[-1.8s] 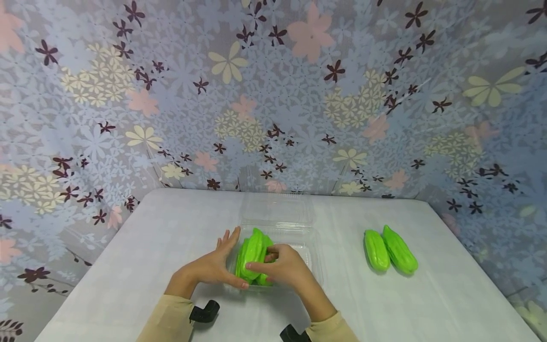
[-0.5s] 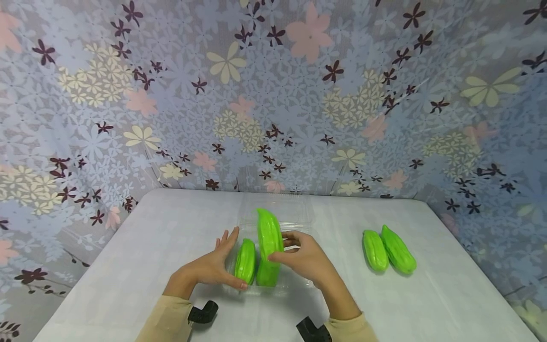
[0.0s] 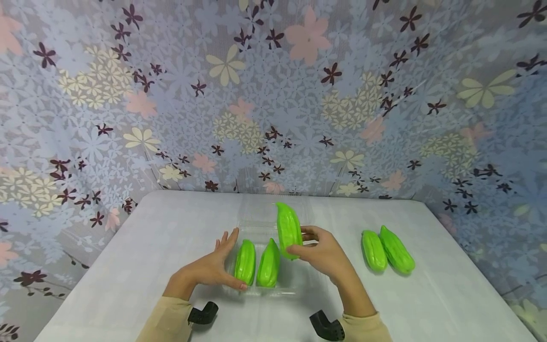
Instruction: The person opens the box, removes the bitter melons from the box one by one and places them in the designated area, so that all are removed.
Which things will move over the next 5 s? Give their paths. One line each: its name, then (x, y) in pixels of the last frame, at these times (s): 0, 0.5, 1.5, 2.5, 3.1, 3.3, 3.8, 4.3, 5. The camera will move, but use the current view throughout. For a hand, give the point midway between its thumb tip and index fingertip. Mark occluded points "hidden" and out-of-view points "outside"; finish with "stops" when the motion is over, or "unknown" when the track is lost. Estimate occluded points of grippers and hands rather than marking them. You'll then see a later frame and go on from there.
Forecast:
green bitter melon: (289, 231) (313, 232) (347, 239) (358, 247) stops
right hand: (299, 235) (323, 236) (356, 242) (367, 255) (372, 253) (372, 251) (370, 252) (366, 242) (347, 231)

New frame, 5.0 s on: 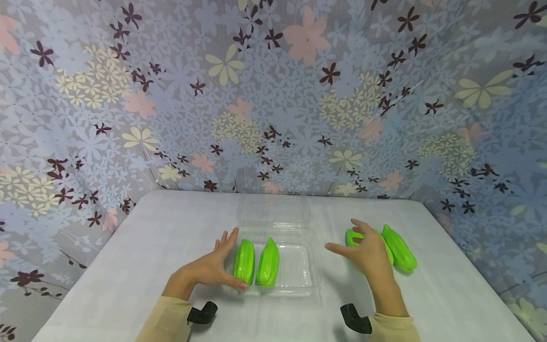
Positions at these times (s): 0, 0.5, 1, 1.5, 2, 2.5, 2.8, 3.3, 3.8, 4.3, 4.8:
right hand: (345, 230) (327, 233) (314, 237) (304, 240) (290, 251) (284, 257) (283, 259) (281, 261) (280, 263) (273, 266) (274, 264)

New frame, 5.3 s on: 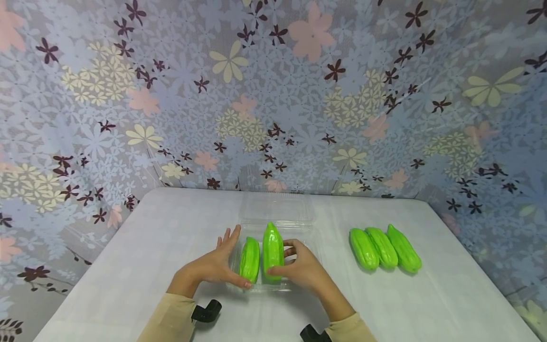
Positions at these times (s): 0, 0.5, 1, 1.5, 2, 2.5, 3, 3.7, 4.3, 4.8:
green bitter melon: (273, 251) (295, 238) (330, 231) (345, 237) (343, 245) (344, 247) (346, 246) (343, 247) (343, 249) (331, 249)
right hand: (281, 254) (303, 240) (337, 235) (353, 240) (350, 248) (352, 250) (353, 246) (352, 248) (349, 247) (340, 246)

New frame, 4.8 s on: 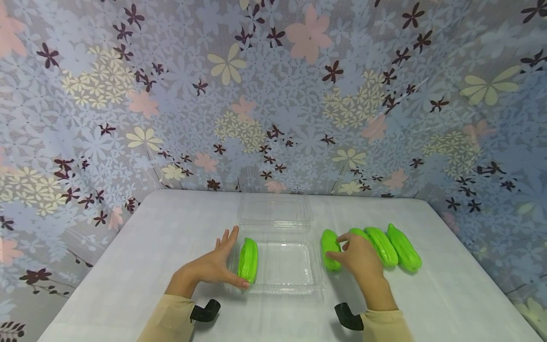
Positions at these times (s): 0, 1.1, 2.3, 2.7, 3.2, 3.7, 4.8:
right hand: (340, 247) (346, 248) (321, 241) (313, 242) (303, 247) (288, 252) (263, 260)

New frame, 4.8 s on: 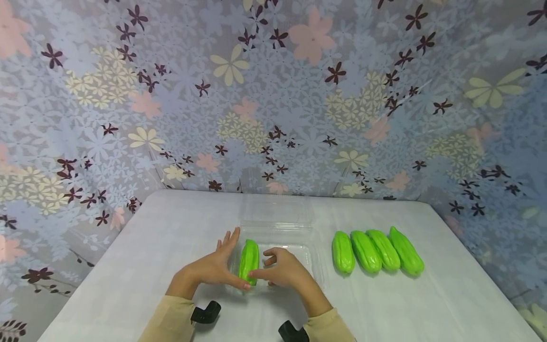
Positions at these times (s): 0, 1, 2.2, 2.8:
green bitter melon: (249, 262) (247, 261) (255, 251) (280, 245)
right hand: (264, 262) (256, 266) (264, 252) (289, 249)

